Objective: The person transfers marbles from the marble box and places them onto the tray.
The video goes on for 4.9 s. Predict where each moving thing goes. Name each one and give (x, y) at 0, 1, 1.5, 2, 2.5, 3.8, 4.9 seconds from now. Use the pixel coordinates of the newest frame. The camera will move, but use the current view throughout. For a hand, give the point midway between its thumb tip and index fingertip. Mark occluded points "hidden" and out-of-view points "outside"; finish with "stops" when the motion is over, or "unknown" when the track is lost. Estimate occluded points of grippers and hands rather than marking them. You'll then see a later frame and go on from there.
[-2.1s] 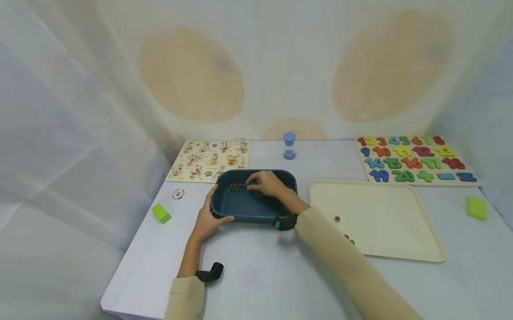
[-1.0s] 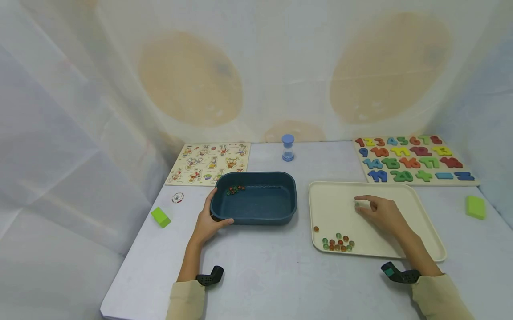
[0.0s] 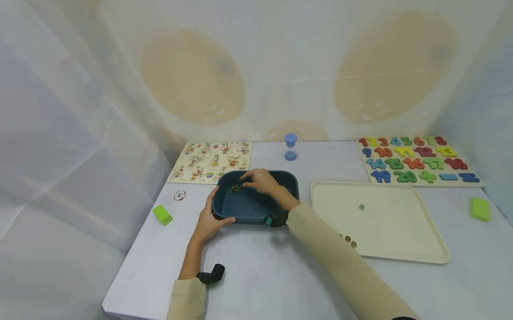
red glass marble: (243, 187) (244, 185) (317, 187) (361, 207) hidden (340, 233) (340, 233)
red glass marble: (241, 187) (241, 187) (241, 187) (241, 187) (241, 187) (242, 187) (362, 203)
right hand: (243, 182) (247, 183) (317, 188) (360, 207) (332, 190) (242, 188) (361, 203)

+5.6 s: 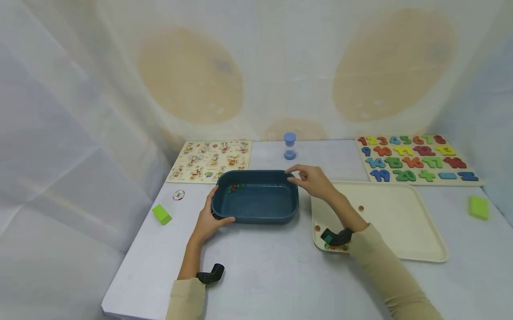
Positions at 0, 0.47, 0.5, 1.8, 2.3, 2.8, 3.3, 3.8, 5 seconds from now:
green glass marble: (242, 186) (242, 186) (242, 186) (345, 195) (349, 216) (352, 238) stops
right hand: (288, 177) (245, 183) (245, 183) (345, 196) (350, 194) (253, 182) (243, 186) (250, 183) (302, 186)

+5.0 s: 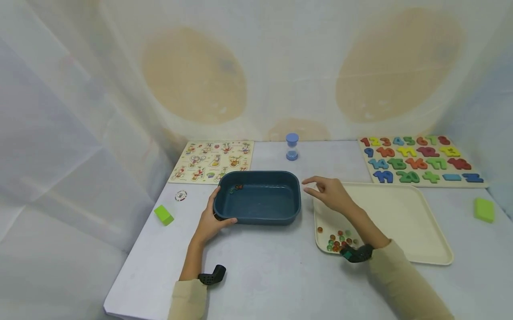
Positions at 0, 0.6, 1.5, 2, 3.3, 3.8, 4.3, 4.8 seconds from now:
red glass marble: (241, 187) (245, 186) (251, 183) (346, 196) (340, 228) stops
red glass marble: (237, 188) (237, 188) (237, 188) (237, 188) hidden (241, 189) (263, 184) (355, 203)
right hand: (304, 187) (240, 183) (253, 185) (345, 197) (240, 182) (241, 189) (265, 185) (355, 203)

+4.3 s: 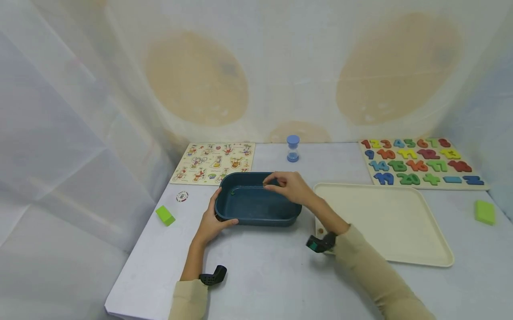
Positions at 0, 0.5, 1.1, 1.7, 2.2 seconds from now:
red glass marble: (265, 185) (356, 204) (345, 209) (331, 214) (331, 214)
right hand: (266, 186) (355, 205) (300, 186) (233, 188) (233, 194)

